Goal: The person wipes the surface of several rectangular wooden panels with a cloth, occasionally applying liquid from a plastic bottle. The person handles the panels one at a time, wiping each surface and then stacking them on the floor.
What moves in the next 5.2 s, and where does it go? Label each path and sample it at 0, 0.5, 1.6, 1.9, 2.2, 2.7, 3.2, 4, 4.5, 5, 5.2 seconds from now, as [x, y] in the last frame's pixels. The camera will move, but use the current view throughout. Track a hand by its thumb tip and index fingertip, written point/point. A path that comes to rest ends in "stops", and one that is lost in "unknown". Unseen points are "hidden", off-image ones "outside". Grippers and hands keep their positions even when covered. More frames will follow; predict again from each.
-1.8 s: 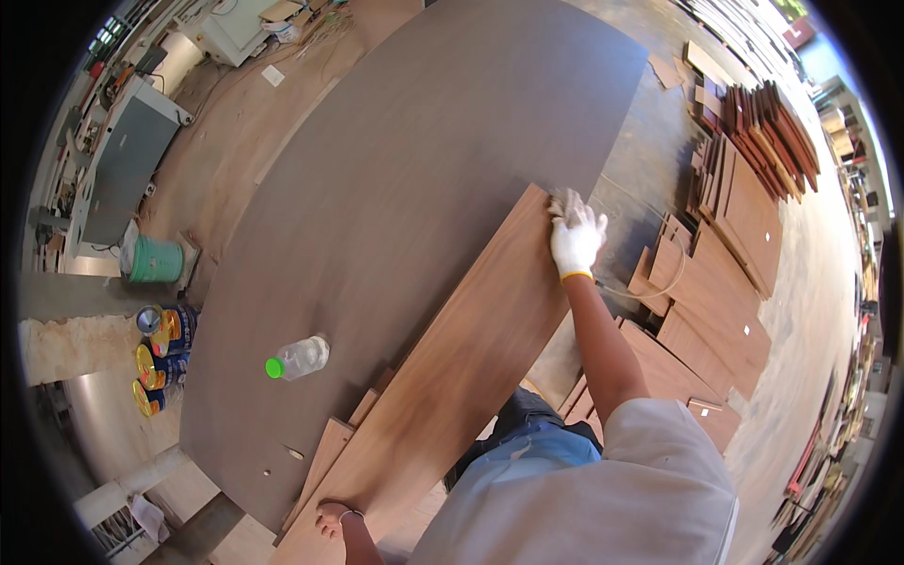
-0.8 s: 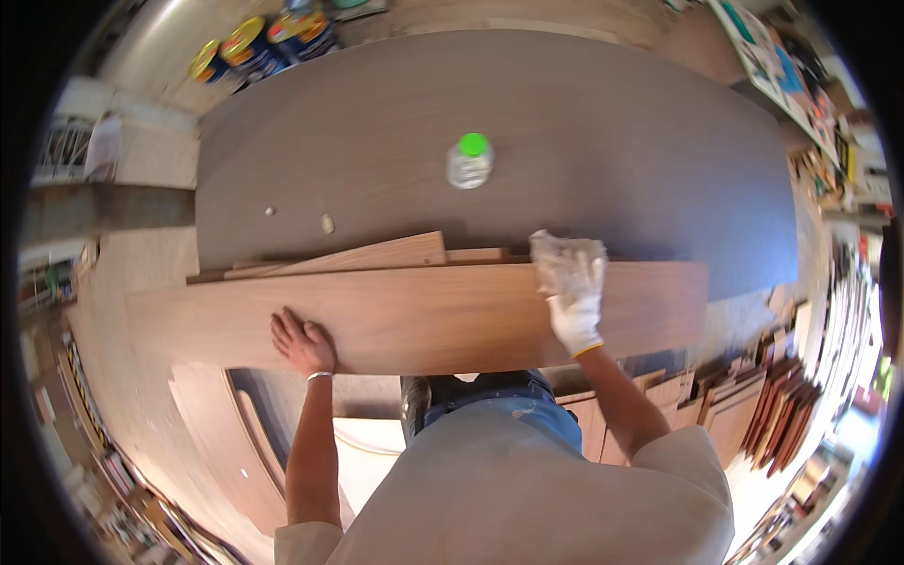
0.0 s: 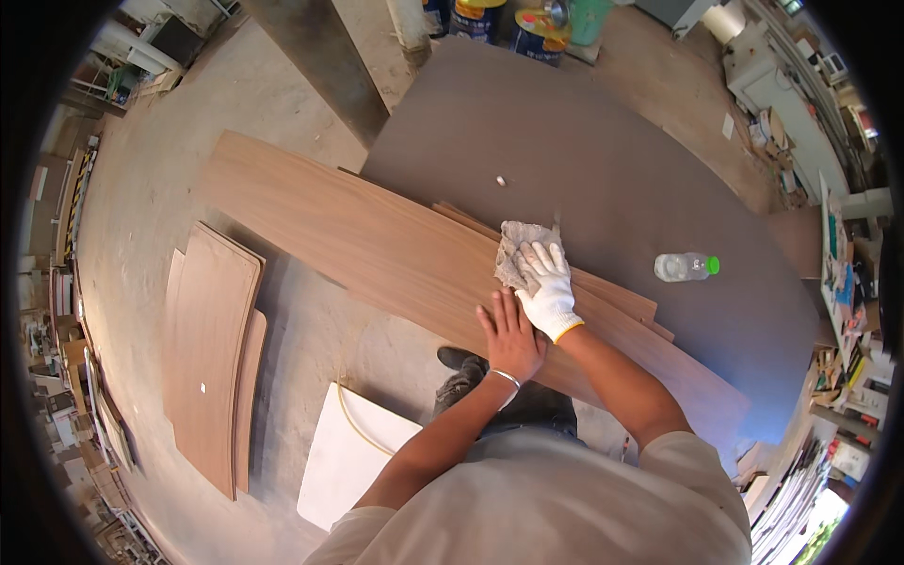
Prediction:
grey wiping cloth: [524, 251] [424, 202] [262, 139] [243, 149] [219, 196] [234, 143] [231, 175] [252, 127] [217, 202] [243, 202] [247, 199]
long narrow wooden panel: [459, 282] [459, 282] [454, 255] [461, 254] [471, 250] [480, 252] [473, 241] [475, 241] [481, 242] [495, 240] [496, 240]
left hand: [538, 331]/[522, 298] [478, 342]/[493, 315] [266, 218]/[272, 214] [268, 216]/[273, 212] [277, 229]/[281, 224] [288, 227]/[291, 222] [277, 221]/[280, 220] [277, 217]/[279, 218] [277, 222]/[279, 213] [288, 226]/[294, 215] [293, 237]/[301, 230]
right hand: [518, 289]/[522, 257] [423, 240]/[426, 206] [263, 157]/[266, 134] [241, 177]/[239, 156] [228, 199]/[217, 193] [234, 173]/[232, 154] [240, 179]/[232, 169] [251, 137]/[263, 124] [222, 219]/[220, 200] [250, 219]/[240, 202] [252, 218]/[247, 203]

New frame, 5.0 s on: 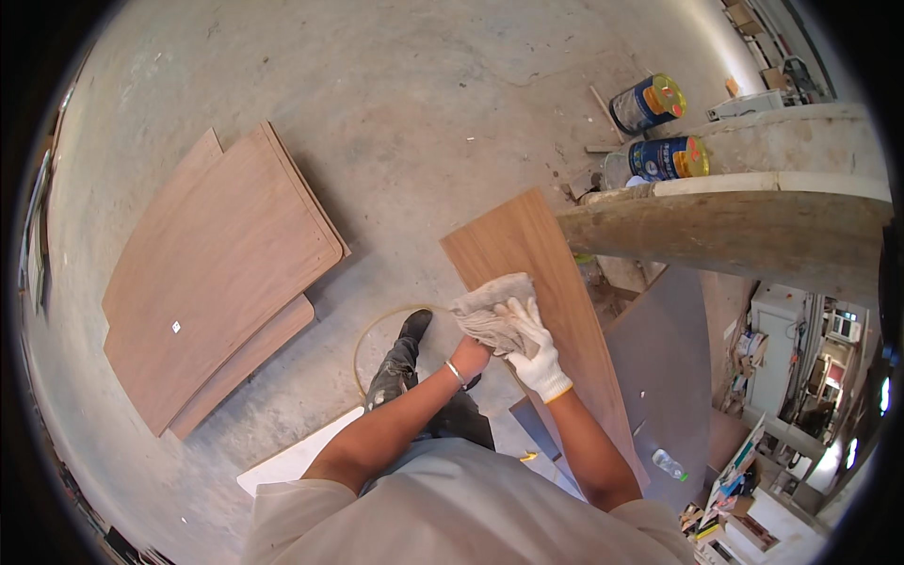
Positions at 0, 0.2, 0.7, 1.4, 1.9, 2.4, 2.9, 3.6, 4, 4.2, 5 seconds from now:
grey wiping cloth: [493, 311] [492, 302] [468, 309] [562, 482] [536, 402] [560, 444] [592, 484] [592, 494] [594, 504] [594, 513] [603, 539]
long narrow wooden panel: [576, 374] [576, 374] [572, 374] [505, 360] stops
left hand: [497, 339]/[503, 326] [502, 360]/[510, 353] [467, 351]/[475, 346] [416, 247]/[417, 247] [526, 323]/[523, 321] [552, 328]/[582, 311] [577, 356]/[601, 340] [613, 441]/[630, 433] [608, 439]/[628, 434] [604, 441]/[624, 435] [602, 429]/[614, 413]
right hand: [501, 350]/[495, 314] [498, 344]/[496, 314] [470, 343]/[464, 325] [559, 492]/[562, 491] [515, 418]/[533, 404] [534, 441]/[554, 433] [575, 476]/[592, 478] [578, 492]/[595, 493] [581, 503]/[596, 504] [584, 510]/[596, 511] [597, 534]/[605, 537]

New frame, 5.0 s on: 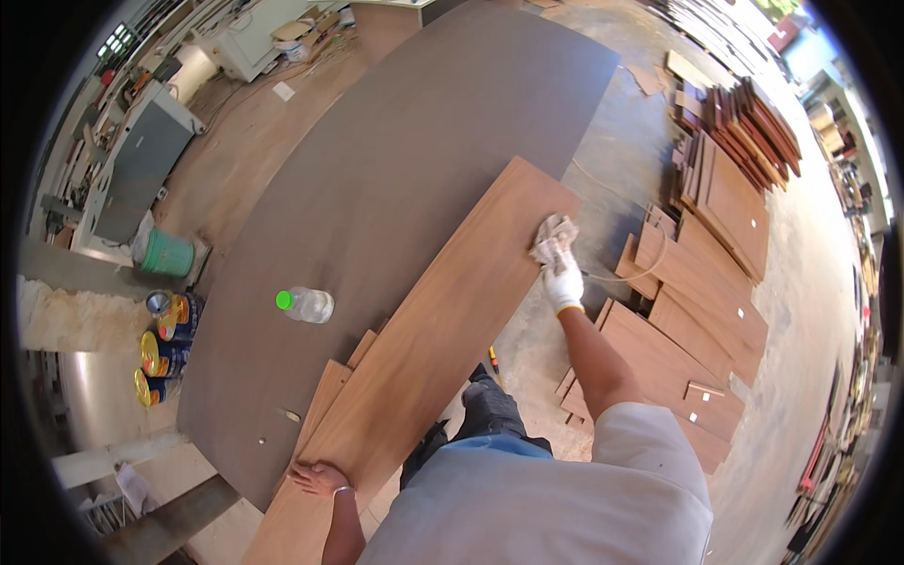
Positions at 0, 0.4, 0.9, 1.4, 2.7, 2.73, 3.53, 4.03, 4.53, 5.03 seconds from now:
grey wiping cloth: [554, 239] [575, 193] [445, 342] [347, 508] [430, 415] [441, 396] [276, 492] [285, 477] [424, 274] [459, 229]
left hand: [312, 468]/[291, 464] [378, 472]/[348, 468] [408, 483]/[372, 483] [385, 521]/[353, 515] [369, 508]/[330, 500] [370, 508]/[330, 500] [380, 501]/[355, 490] [378, 511]/[351, 493] [361, 511]/[336, 496] [354, 504]/[328, 494]
right hand: [543, 264]/[548, 238] [571, 202]/[572, 185] [478, 350]/[455, 342] [385, 497]/[368, 499] [464, 408]/[447, 411] [475, 392]/[456, 396] [303, 494]/[284, 484] [322, 488]/[301, 477] [440, 291]/[425, 265] [463, 243]/[456, 218]

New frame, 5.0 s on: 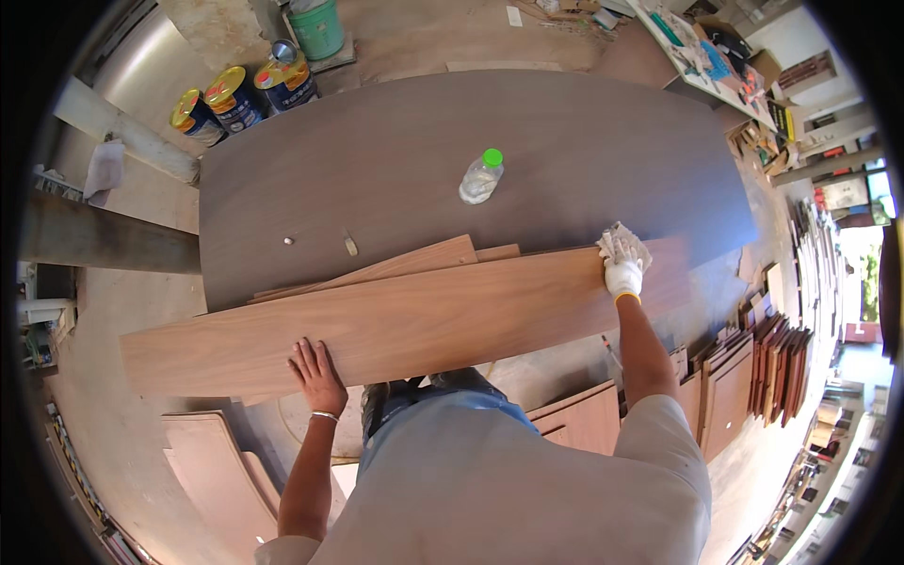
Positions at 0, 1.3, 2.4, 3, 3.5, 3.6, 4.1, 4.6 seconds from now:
grey wiping cloth: [623, 247] [676, 242] [464, 233] [458, 248] stops
long narrow wooden panel: [403, 322] [403, 322] [403, 322] [403, 322] [382, 324] [386, 320] [381, 312] [403, 357]
left hand: [328, 369]/[316, 341] [316, 384]/[297, 350] [337, 371]/[318, 342] [340, 374]/[336, 342] [338, 376]/[334, 343] [341, 372]/[335, 336] [324, 314]/[314, 284] [317, 348]/[307, 320]
right hand: [609, 258]/[617, 238] [672, 248]/[682, 249] [438, 252]/[446, 231] [453, 304]/[472, 272] [518, 338]/[518, 331] [524, 343]/[522, 337] [511, 339]/[510, 333] [508, 380]/[505, 373]

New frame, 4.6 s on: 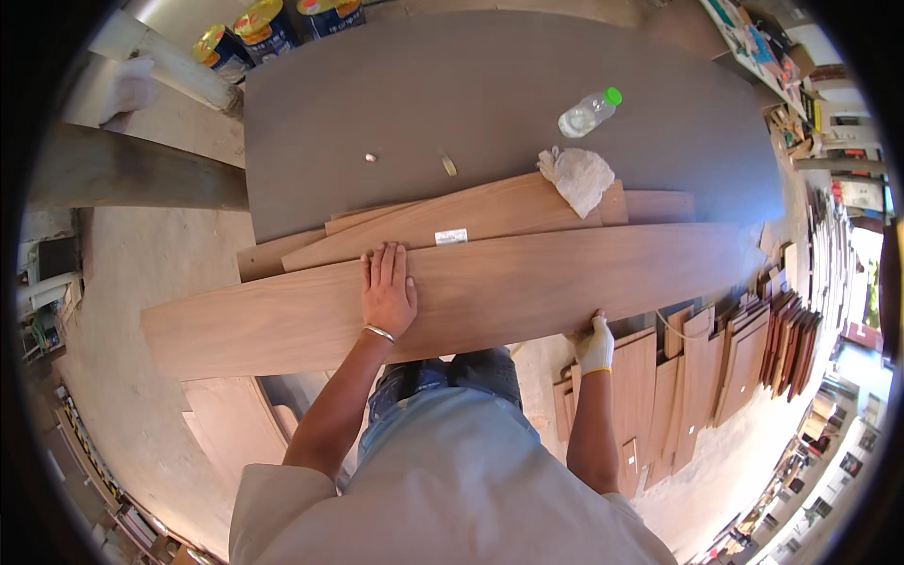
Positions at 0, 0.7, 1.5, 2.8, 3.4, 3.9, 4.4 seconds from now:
long narrow wooden panel: [459, 294] [456, 347] [450, 344] [405, 259] [448, 203] [394, 231] [308, 342]
left hand: [409, 278]/[401, 244] [374, 293]/[357, 263] [374, 295]/[388, 269] [381, 332]/[391, 329] [461, 284]/[490, 262] [366, 366]/[379, 333] [297, 451]/[294, 428]
right hand: [595, 314]/[591, 307] [562, 272]/[570, 239] [563, 264]/[568, 231] [586, 296]/[569, 265] [622, 328]/[616, 302] [531, 419]/[513, 403] [398, 507]/[371, 477]

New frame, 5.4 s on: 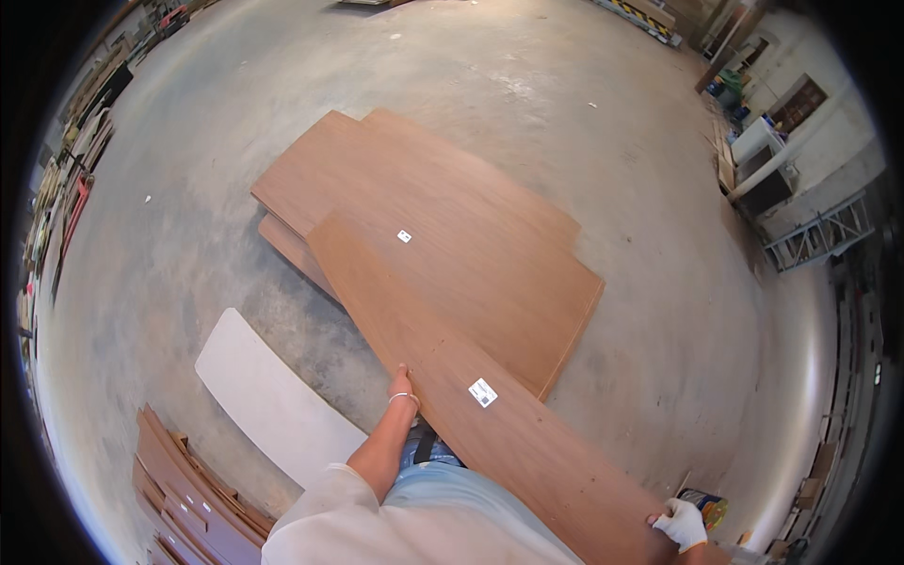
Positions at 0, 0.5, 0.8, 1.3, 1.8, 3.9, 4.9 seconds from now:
long narrow wooden panel: [455, 379] [455, 331] [466, 320] [468, 305] [466, 284] hidden hidden
left hand: [400, 361]/[408, 367] [401, 309]/[407, 319] [436, 331]/[447, 338] [454, 325]/[458, 333] [499, 365]/[497, 369] [516, 518]/[517, 518] outside
right hand: [645, 523]/[662, 515] [683, 545]/[684, 542] [690, 506]/[689, 506] [618, 470]/[617, 464] [589, 388]/[595, 384] [370, 564]/[373, 563] outside

